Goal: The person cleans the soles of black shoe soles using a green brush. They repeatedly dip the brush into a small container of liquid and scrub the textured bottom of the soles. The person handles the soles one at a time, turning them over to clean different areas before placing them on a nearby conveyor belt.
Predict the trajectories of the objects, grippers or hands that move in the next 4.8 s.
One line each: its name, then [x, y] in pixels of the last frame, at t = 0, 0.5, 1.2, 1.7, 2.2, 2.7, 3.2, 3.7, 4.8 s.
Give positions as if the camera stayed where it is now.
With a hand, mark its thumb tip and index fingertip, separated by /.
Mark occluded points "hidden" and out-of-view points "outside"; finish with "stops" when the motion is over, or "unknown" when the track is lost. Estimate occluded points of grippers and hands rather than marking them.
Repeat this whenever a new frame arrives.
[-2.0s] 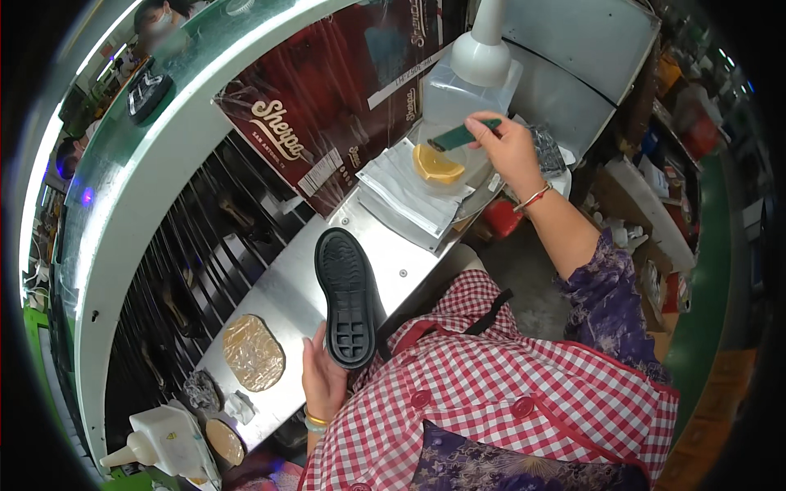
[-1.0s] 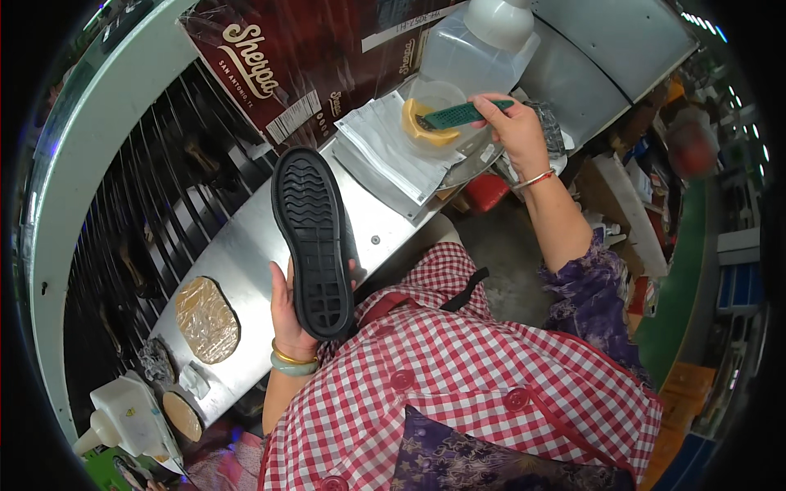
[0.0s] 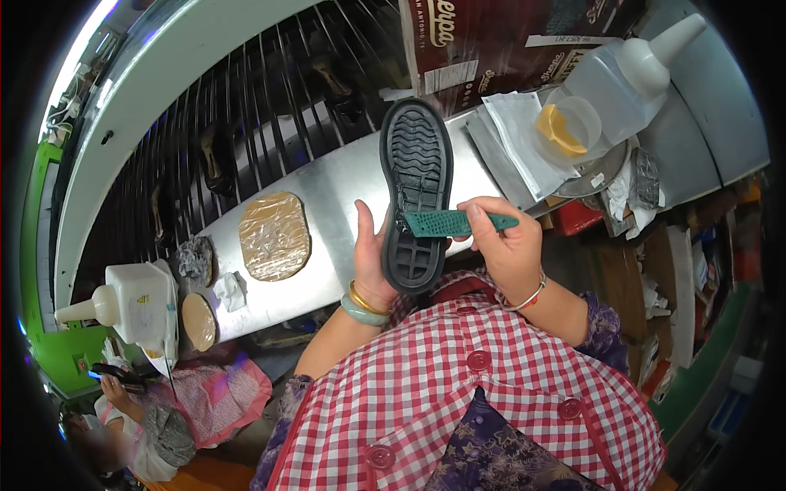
green brush: [454, 223] [441, 262] [401, 258] [406, 259] [517, 186] [587, 133] [585, 147] [451, 168] [408, 264]
black shoe sole: [416, 196] [416, 198] [439, 244] [427, 264] [388, 231] [390, 231] [402, 210] [400, 207] [389, 200]
left hand: [355, 206]/[421, 195] [352, 203]/[425, 190] [374, 193]/[440, 211] [367, 188]/[439, 229] [343, 214]/[393, 214] [331, 260]/[388, 256] [351, 244]/[400, 232] [345, 259]/[408, 233] [331, 237]/[385, 221]
right hand: [472, 211]/[461, 207] [458, 249]/[446, 246] [392, 244]/[397, 248] [400, 245]/[405, 246] [545, 160]/[531, 170] [599, 125]/[593, 123] [614, 141]/[598, 141] [481, 155]/[458, 149] [427, 252]/[411, 248]

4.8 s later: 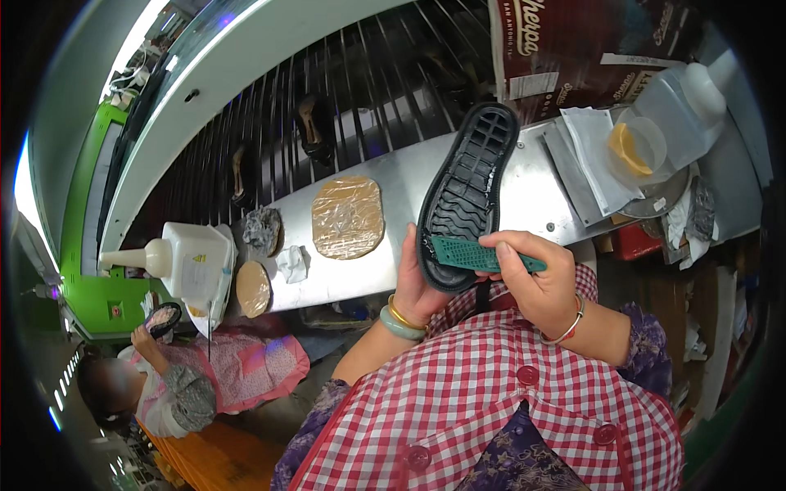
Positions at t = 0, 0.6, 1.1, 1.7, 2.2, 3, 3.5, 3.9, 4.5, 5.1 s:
green brush: [481, 257] [445, 273] [398, 250] [425, 222] [478, 217] [466, 198] [504, 191] [505, 212] [498, 216] [438, 214]
black shoe sole: [467, 196] [469, 228] [429, 246] [428, 229] [424, 226] [424, 198] [424, 212] [390, 190] [368, 227] [435, 264]
left hand: [406, 224]/[460, 216] [403, 227]/[455, 229] [379, 211]/[414, 231] [385, 184]/[413, 213] [381, 178]/[405, 211] [358, 209]/[409, 203] [395, 238]/[430, 208] [428, 255]/[393, 200] [458, 262]/[441, 227] [381, 270]/[452, 258]
right hand: [501, 247]/[486, 242] [460, 259]/[446, 260] [403, 233]/[398, 237] [426, 207]/[421, 213] [485, 200]/[479, 206] [481, 192]/[470, 184] [518, 180]/[505, 173] [513, 210]/[510, 205] [510, 205]/[502, 208] [460, 206]/[446, 197]

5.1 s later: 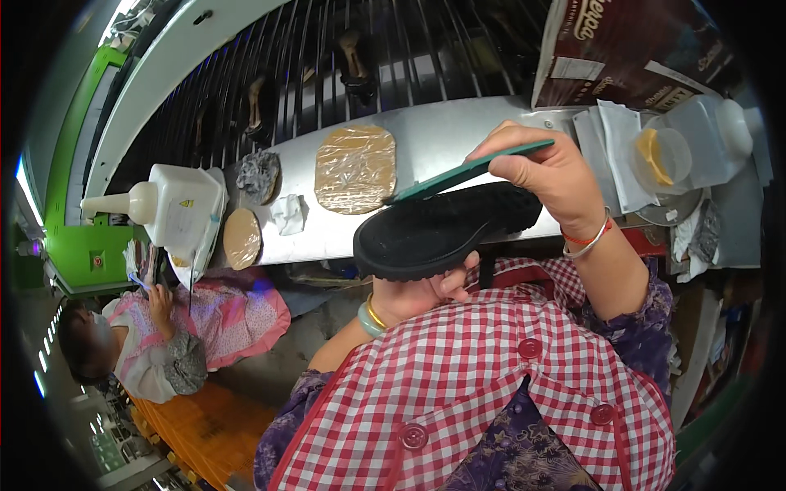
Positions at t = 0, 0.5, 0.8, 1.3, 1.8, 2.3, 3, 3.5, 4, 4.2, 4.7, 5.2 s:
green brush: [464, 173] [446, 175] [447, 189] [493, 155] [515, 155] [539, 137] [516, 151] [514, 173] [526, 192] [527, 202] [534, 231] [619, 187]
black shoe sole: [445, 228] [429, 231] [410, 233] [415, 225] [421, 216] [452, 220] [482, 210] [482, 208] [472, 202] [466, 199] [457, 195] [424, 124]
left hand: [387, 228]/[463, 224] [376, 234]/[450, 220] [366, 235]/[436, 224] [357, 238]/[421, 221] [374, 234]/[430, 218] [408, 223]/[475, 219] [491, 263]/[481, 207] [493, 259]/[481, 205] [483, 245]/[475, 200] [471, 236]/[467, 196] [464, 226]/[463, 191] [325, 245]/[438, 137]
right hand: [491, 168]/[475, 158] [460, 174]/[453, 165] [461, 178]/[458, 167] [499, 157]/[496, 152] [522, 152]/[520, 148] [548, 132]/[547, 129] [524, 141]/[523, 140] [521, 165]/[523, 167] [532, 187]/[533, 186] [531, 196]/[531, 194] [542, 224]/[541, 223] [648, 204]/[636, 189]

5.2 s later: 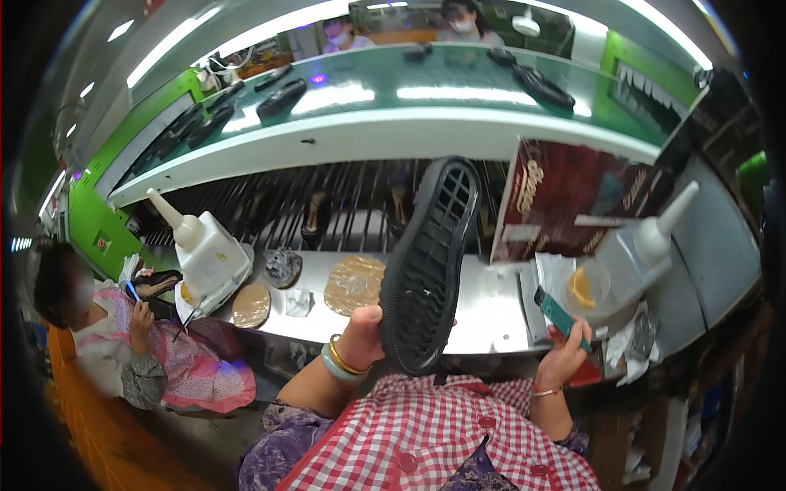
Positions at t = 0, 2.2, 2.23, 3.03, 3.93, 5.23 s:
green brush: [560, 318] [610, 291] [609, 292] [610, 294] [517, 302] [477, 342]
black shoe sole: [429, 266] [456, 77] stops
black shoe sole: [281, 98] [471, 318] [470, 323] [507, 305] [486, 313] [477, 318]
left hand: [375, 307]/[437, 273] [427, 353]/[418, 316] [426, 347]/[420, 319] [463, 307]/[486, 312] [425, 305]/[471, 313] [429, 291]/[484, 309]
right hand: [583, 326]/[574, 318] [620, 288]/[618, 286] [619, 289]/[618, 287] [620, 289]/[618, 288] [533, 294]/[525, 294] [490, 330]/[482, 329]

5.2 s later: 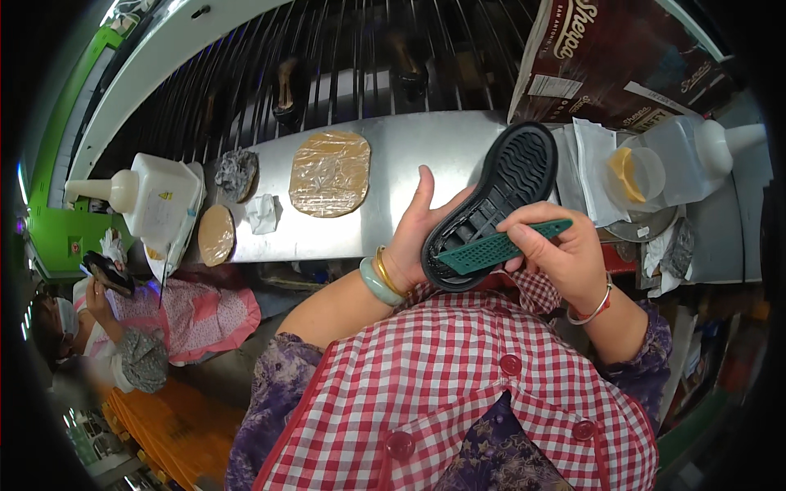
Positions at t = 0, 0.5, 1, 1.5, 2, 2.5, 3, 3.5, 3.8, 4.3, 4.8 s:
green brush: [497, 248] [473, 232] [515, 239] [626, 182] [577, 158] [567, 162] [596, 173] [655, 187] [647, 181] [645, 173] [653, 180]
black shoe sole: [494, 206] [484, 246] [483, 251] [457, 140] [450, 208] [457, 209] [467, 195] [479, 177] [462, 189] [473, 202] [488, 168]
left hand: [418, 165]/[499, 186] [445, 156]/[513, 209] [447, 154]/[502, 227] [409, 156]/[447, 132] [396, 208]/[446, 210] [416, 206]/[458, 213] [417, 200]/[461, 200] [405, 182]/[459, 181] [399, 195]/[448, 199] [438, 200]/[478, 209] [425, 176]/[478, 179]
right hand: [515, 231]/[503, 227] [475, 208]/[470, 217] [528, 216]/[520, 222] [659, 181]/[646, 171] [610, 163]/[597, 152] [605, 167]/[590, 158] [629, 183]/[617, 170] [676, 197]/[664, 186] [669, 190]/[655, 180] [675, 187]/[666, 177] [670, 180]/[662, 175]

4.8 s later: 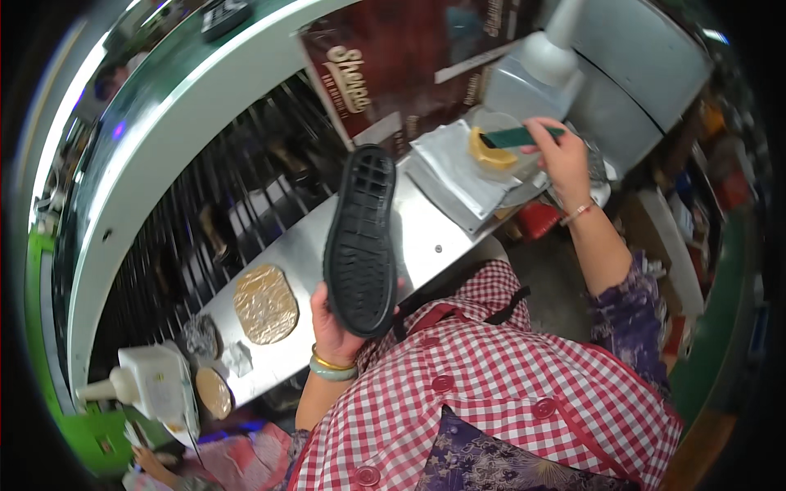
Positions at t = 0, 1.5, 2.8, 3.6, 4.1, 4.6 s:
green brush: [518, 136] [394, 225] [377, 319] [303, 328] [316, 306] [368, 284]
black shoe sole: [362, 241] [364, 260] [364, 256] [329, 317] [325, 309] [324, 306]
left hand: [316, 280]/[363, 252] [324, 311]/[378, 270] [314, 284]/[358, 259] [282, 295]/[317, 301] [277, 279]/[310, 294] [275, 278]/[303, 290]
right hand: [531, 124]/[525, 124] [411, 207]/[395, 207] [387, 305]/[374, 303] [298, 312]/[297, 316] [310, 297]/[313, 302] [371, 269]/[368, 275]

